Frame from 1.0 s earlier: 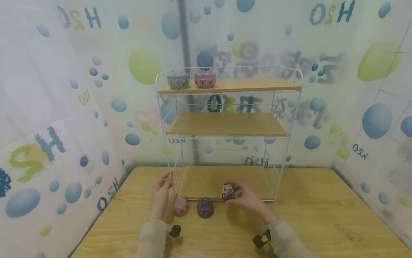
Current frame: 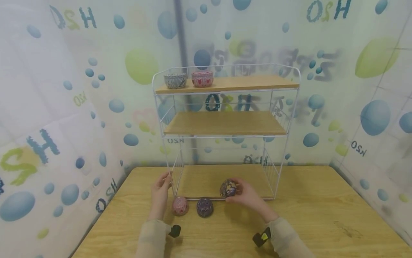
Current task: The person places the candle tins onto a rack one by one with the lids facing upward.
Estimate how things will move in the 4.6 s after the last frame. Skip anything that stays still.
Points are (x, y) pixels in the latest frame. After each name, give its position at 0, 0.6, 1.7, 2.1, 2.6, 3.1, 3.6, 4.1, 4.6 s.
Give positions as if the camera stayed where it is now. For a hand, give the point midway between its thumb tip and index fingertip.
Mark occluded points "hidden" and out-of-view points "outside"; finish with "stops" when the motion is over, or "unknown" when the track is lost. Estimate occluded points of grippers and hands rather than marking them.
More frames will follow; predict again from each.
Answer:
dark blue and yellow floral candle tin: (229, 188) (229, 187) (229, 188) (230, 187) (232, 184) (233, 181) (233, 179) (231, 175) (233, 169)
right hand: (225, 190) (225, 188) (224, 189) (226, 188) (227, 186) (229, 182) (228, 180) (226, 176) (227, 170)

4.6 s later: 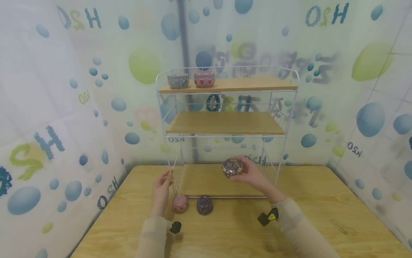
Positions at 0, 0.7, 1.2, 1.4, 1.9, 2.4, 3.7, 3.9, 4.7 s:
dark blue and yellow floral candle tin: (232, 168) (233, 158) (235, 151) (236, 149) (236, 142) (237, 135) (235, 109) (236, 106) (238, 91)
right hand: (227, 169) (228, 160) (230, 153) (231, 150) (232, 143) (232, 136) (230, 110) (230, 106) (232, 91)

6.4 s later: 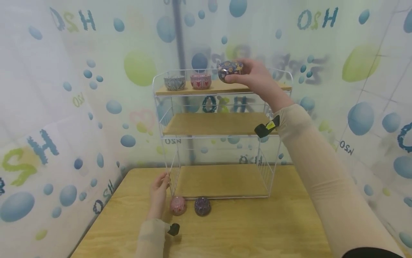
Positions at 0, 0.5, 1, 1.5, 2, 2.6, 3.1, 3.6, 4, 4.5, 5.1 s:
dark blue and yellow floral candle tin: (230, 71) (227, 72) (227, 74) (227, 77) (227, 79) stops
right hand: (224, 69) (221, 70) (219, 75) (223, 81) (222, 83) (224, 83) (226, 75) (235, 83) (230, 118) (223, 147) (217, 171)

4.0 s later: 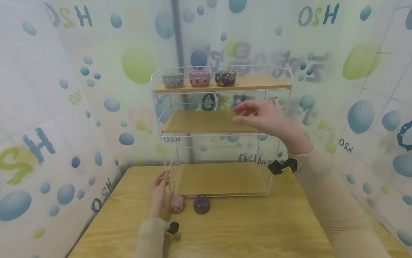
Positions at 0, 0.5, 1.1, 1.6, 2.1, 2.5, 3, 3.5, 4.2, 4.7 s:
right hand: (230, 116) (222, 146) (216, 170) (206, 187) (202, 196) (199, 199) (196, 202) (196, 204) (195, 207) (195, 207)

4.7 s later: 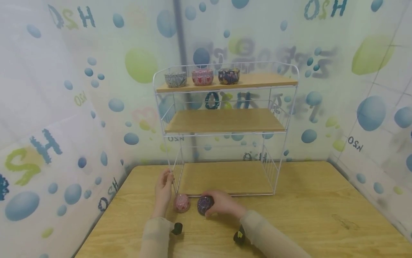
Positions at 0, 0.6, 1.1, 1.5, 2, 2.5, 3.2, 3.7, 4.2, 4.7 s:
purple patterned candle tin: (206, 205) (206, 202) (205, 198) (205, 196) (205, 197) (205, 195) stops
right hand: (199, 207) (200, 202) (199, 199) (200, 197) (199, 197) stops

